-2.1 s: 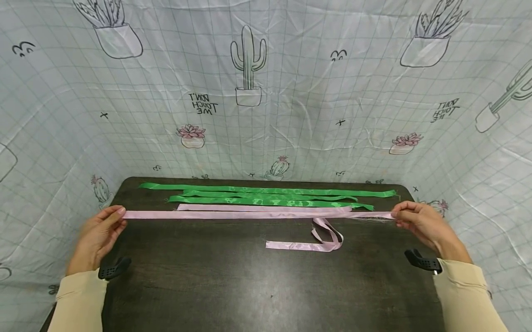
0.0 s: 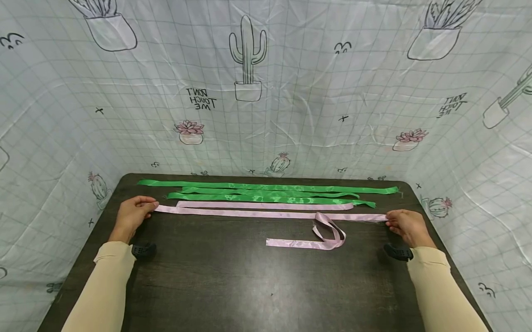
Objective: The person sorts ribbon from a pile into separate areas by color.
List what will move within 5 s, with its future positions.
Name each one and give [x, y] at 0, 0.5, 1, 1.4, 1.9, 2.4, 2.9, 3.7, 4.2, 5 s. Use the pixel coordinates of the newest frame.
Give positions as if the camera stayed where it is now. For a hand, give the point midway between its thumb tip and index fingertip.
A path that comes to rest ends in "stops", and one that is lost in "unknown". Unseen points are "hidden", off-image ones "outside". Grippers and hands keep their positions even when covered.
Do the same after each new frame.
shorter pink satin ribbon: [335, 243] [335, 243] [335, 243] [335, 243] [335, 243] [335, 243] [335, 243] [330, 242] [329, 241] [319, 233]
left hand: [168, 201] [160, 203] [153, 213] [166, 227] [209, 240] [256, 236] [297, 226] [324, 222] [326, 216] [323, 212]
right hand: [393, 215] [398, 214] [400, 222] [391, 229] [374, 236] [364, 234] [354, 230] [345, 227] [343, 226] [346, 217]

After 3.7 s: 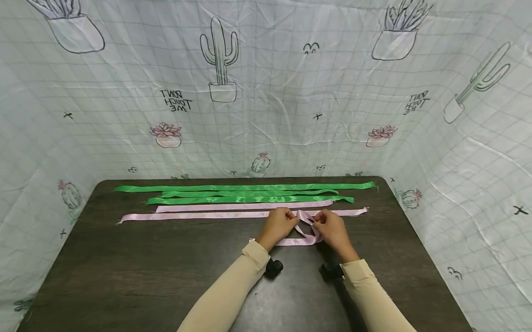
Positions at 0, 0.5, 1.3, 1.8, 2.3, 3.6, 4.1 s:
shorter pink satin ribbon: [312, 238] [311, 237] [301, 229] [293, 207] [287, 204] [262, 202] [257, 206]
left hand: [305, 219] [307, 213] [303, 209] [299, 204] [290, 202] [233, 200] [201, 203]
right hand: [325, 223] [323, 221] [325, 212] [323, 206] [319, 204] [331, 201] [337, 203]

